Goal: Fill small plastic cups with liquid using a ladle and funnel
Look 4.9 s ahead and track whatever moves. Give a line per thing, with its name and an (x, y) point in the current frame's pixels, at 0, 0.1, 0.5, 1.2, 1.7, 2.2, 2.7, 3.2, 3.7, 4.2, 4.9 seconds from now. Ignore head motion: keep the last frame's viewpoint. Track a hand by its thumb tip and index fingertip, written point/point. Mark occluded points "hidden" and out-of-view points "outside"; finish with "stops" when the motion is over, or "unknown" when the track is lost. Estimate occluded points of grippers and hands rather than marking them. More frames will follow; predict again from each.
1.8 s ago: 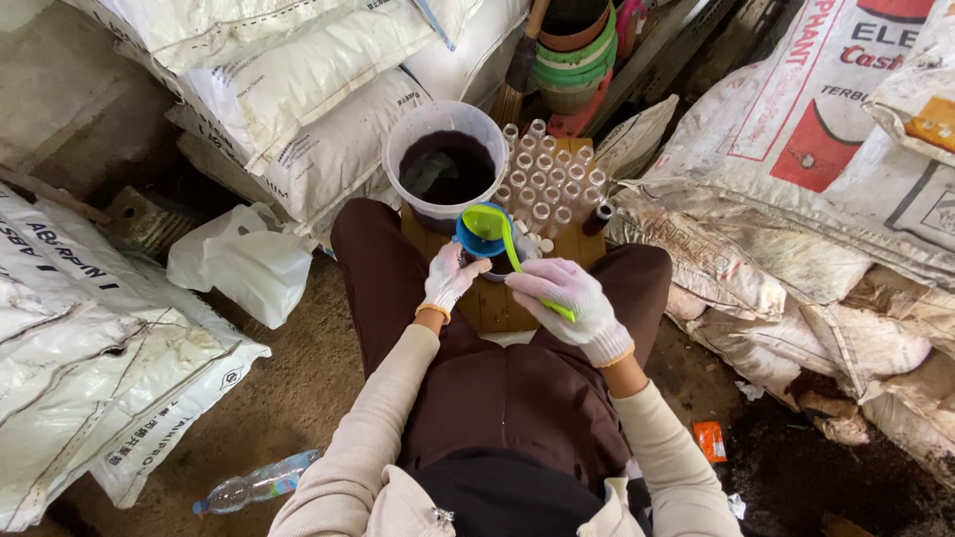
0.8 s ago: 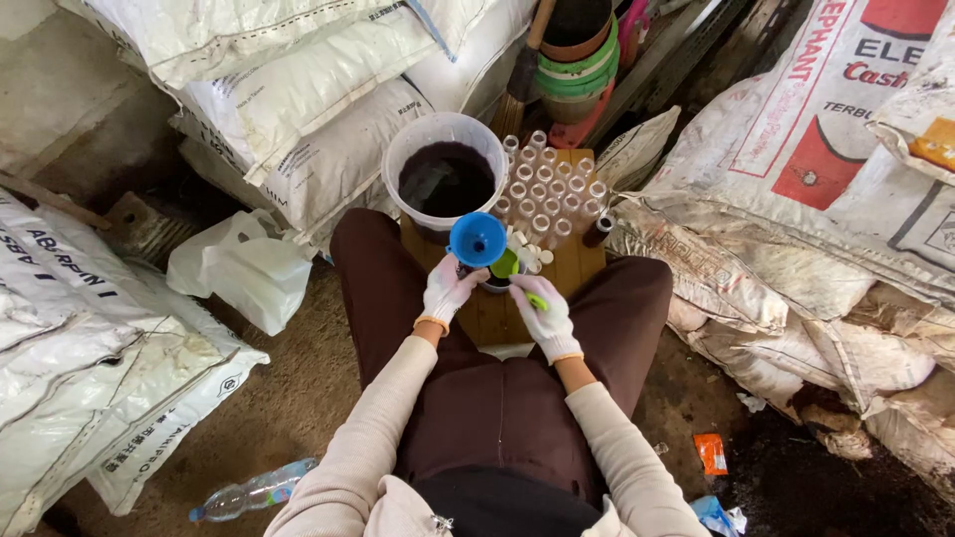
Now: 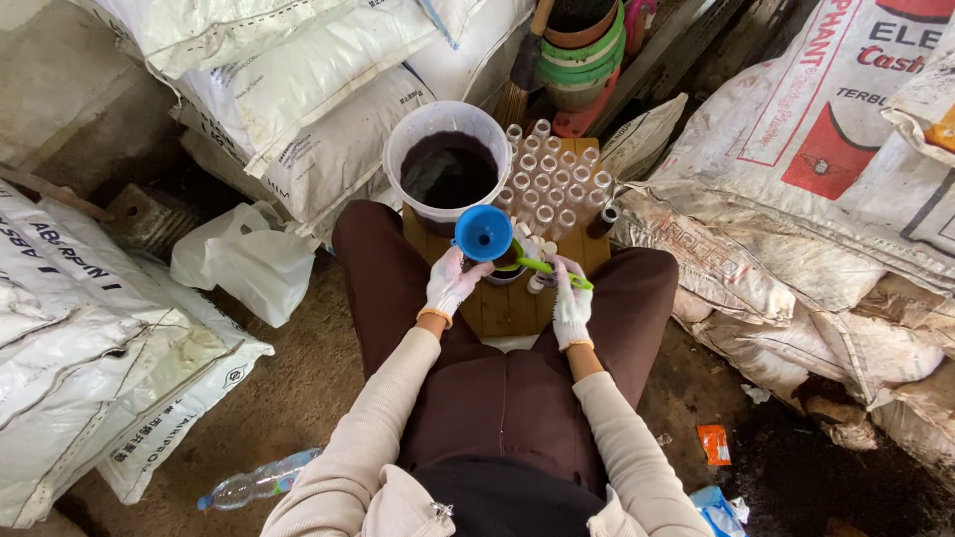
green plastic ladle: (531, 264) (536, 264) (562, 252) (558, 228) (537, 231) (529, 230) (538, 233) (542, 231) (529, 223) (531, 228) (525, 231)
right hand: (557, 256)/(551, 254) (569, 256)/(559, 255) (615, 243)/(605, 244) (615, 204)/(605, 207) (571, 224)/(566, 221) (559, 231)/(554, 226) (565, 241)/(559, 236) (566, 243)/(562, 238) (549, 243)/(546, 234) (554, 260)/(547, 247) (543, 273)/(539, 254)

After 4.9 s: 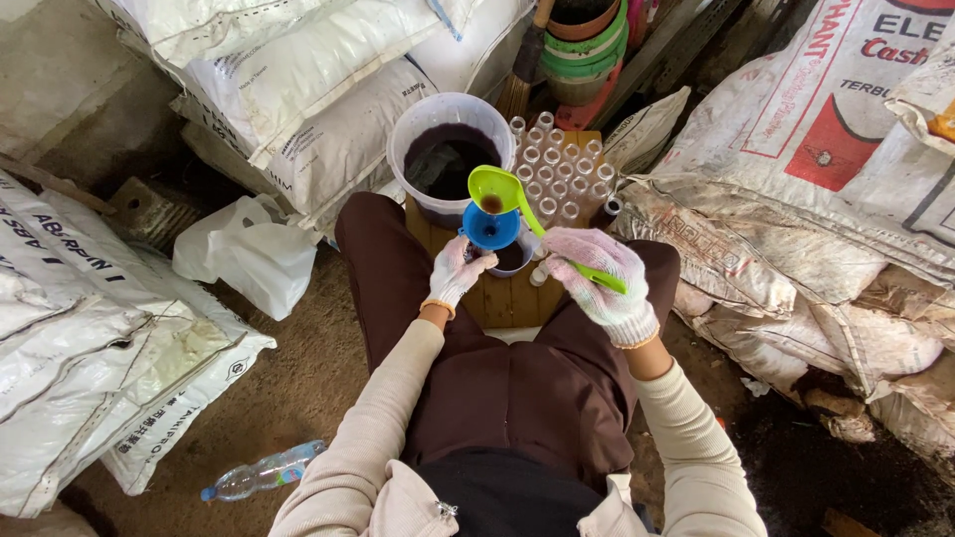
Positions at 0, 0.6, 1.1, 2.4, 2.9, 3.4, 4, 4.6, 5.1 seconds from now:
green plastic ladle: (531, 219) (526, 226) (530, 226) (536, 255) (522, 261) (525, 257) (525, 256) (528, 259) (563, 241)
right hand: (549, 262)/(545, 242) (545, 289)/(541, 263) (542, 308)/(535, 279) (541, 259)/(544, 246) (514, 264)/(519, 249) (520, 260)/(524, 246) (521, 260)/(525, 247) (552, 249)/(549, 245) (604, 228)/(593, 227)

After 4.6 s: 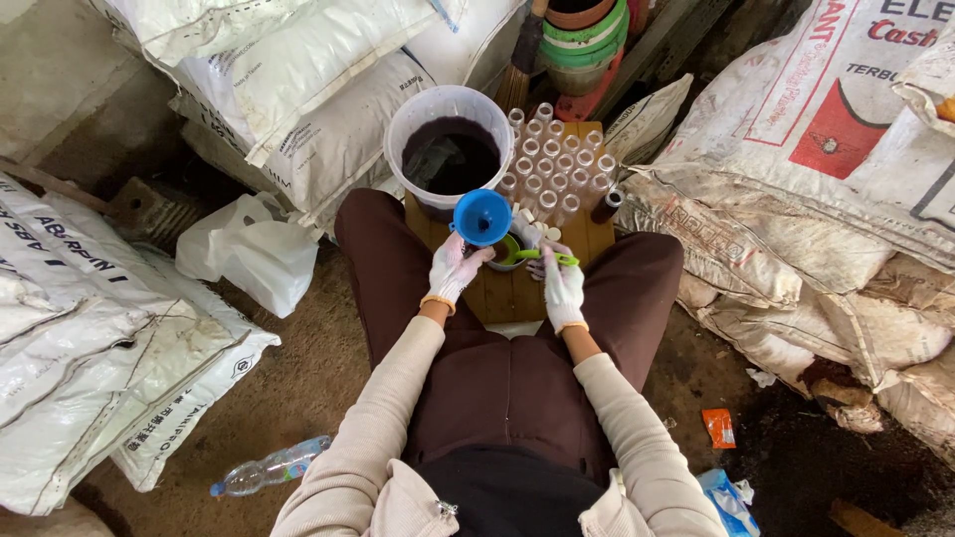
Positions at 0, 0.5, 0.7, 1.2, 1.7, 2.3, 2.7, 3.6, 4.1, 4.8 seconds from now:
green plastic ladle: (527, 254) (560, 234) (580, 218) (564, 207) (551, 217) (539, 219) (535, 217) (561, 210) (534, 241) (519, 244)
right hand: (550, 243)/(547, 239) (601, 221)/(590, 220) (641, 207)/(630, 208) (615, 208)/(614, 204) (585, 244)/(584, 228) (575, 261)/(569, 242) (576, 270)/(565, 244) (605, 229)/(602, 222) (540, 239)/(540, 228) (511, 246)/(517, 232)

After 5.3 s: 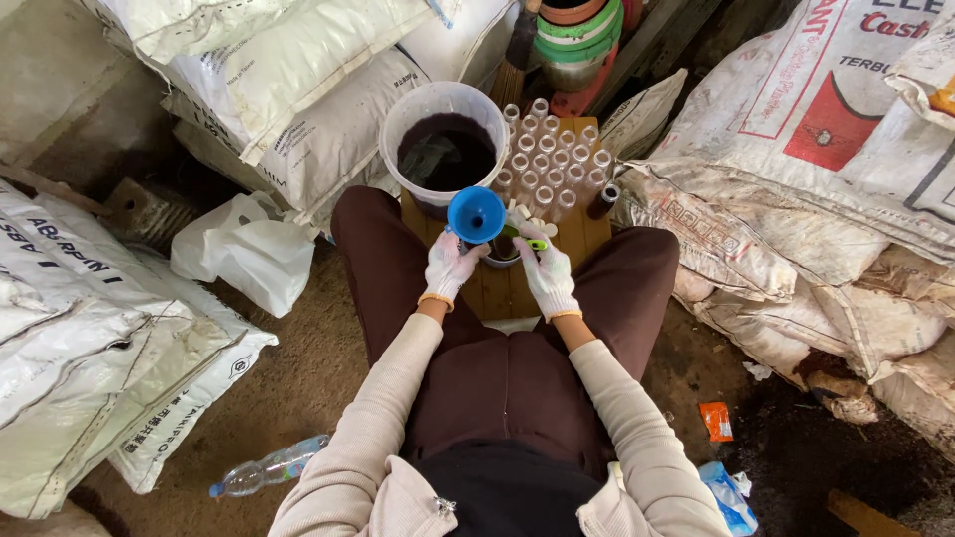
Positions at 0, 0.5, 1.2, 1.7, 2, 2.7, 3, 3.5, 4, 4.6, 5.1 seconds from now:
green plastic ladle: (521, 239) (535, 239) (576, 202) (546, 211) (539, 212) (543, 208) (537, 199) (522, 201) (528, 213) (519, 218) (513, 231)
left hand: (495, 244)/(472, 230) (492, 249)/(475, 232) (483, 253)/(475, 251) stops
right hand: (518, 242)/(522, 229) (569, 220)/(565, 222) (632, 185)/(631, 185) (594, 203)/(591, 202) (581, 215)/(579, 202) (578, 227)/(576, 210) (572, 229)/(570, 210) (561, 234)/(558, 213) (569, 260)/(565, 237) (561, 258)/(559, 246) (534, 262)/(533, 250)

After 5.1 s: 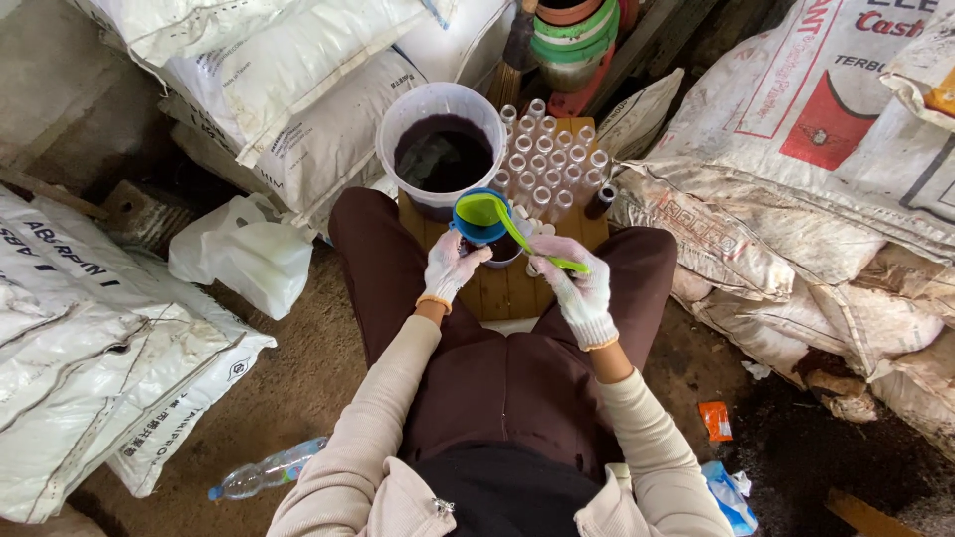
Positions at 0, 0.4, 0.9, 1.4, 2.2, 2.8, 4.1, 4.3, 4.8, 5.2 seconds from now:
green plastic ladle: (513, 231) (508, 235) (567, 219) (518, 249) (528, 245) (572, 214) (537, 213) (546, 215) (546, 199) (532, 194)
right hand: (535, 262)/(534, 250) (530, 268)/(527, 256) (637, 225)/(627, 227) (508, 266)/(504, 254) (559, 236)/(550, 237) (639, 202)/(631, 203) (581, 221)/(578, 221) (589, 224)/(588, 221) (592, 217)/(588, 214) (578, 217)/(576, 211)

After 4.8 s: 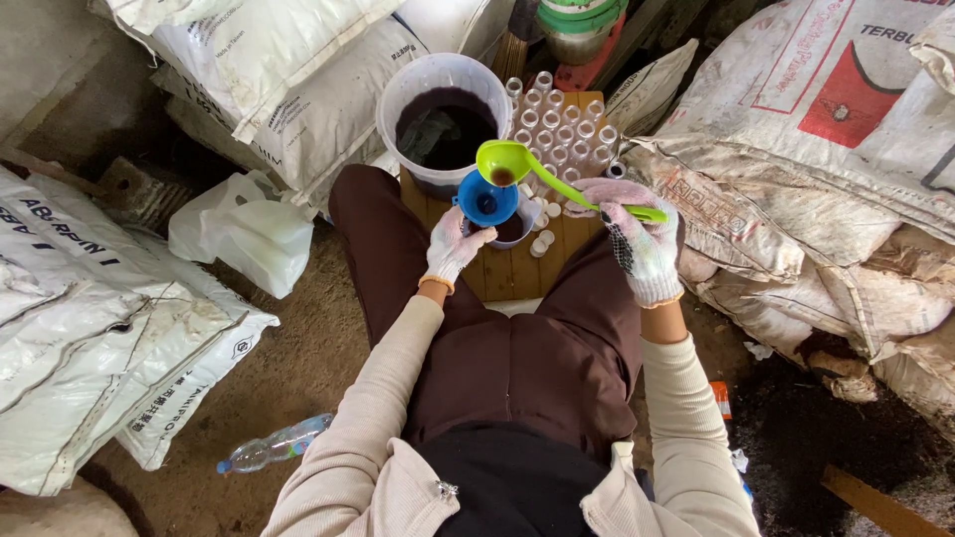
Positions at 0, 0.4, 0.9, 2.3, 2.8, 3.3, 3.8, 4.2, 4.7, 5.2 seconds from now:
green plastic ladle: (548, 176) (533, 171) (531, 192) (585, 170) (530, 220) (525, 224) (527, 225) (536, 227) (538, 230) (524, 176)
blue plastic funnel: (486, 198) (488, 195) (486, 198) (478, 194) (436, 192) (434, 211) stops
small translucent measuring jug: (510, 227) (510, 227) (510, 227) (510, 227) (510, 227) (510, 227) (510, 227) (510, 227) (519, 210) (465, 149)
left hand: (492, 232)/(483, 225) (494, 232)/(485, 222) (494, 230)/(484, 220) (485, 224)/(475, 216) (463, 223)/(440, 208) (459, 237)/(441, 222) (396, 222)/(389, 207) (505, 241)/(515, 187) (496, 210)/(503, 177) (461, 180)/(461, 138)
right hand: (596, 195)/(592, 193) (581, 196)/(579, 190) (591, 226)/(588, 222) (656, 201)/(651, 199) (545, 216)/(545, 214) (534, 223)/(528, 220) (534, 225)/(528, 218) (535, 223)/(531, 219) (547, 225)/(541, 219) (564, 163)/(551, 159)

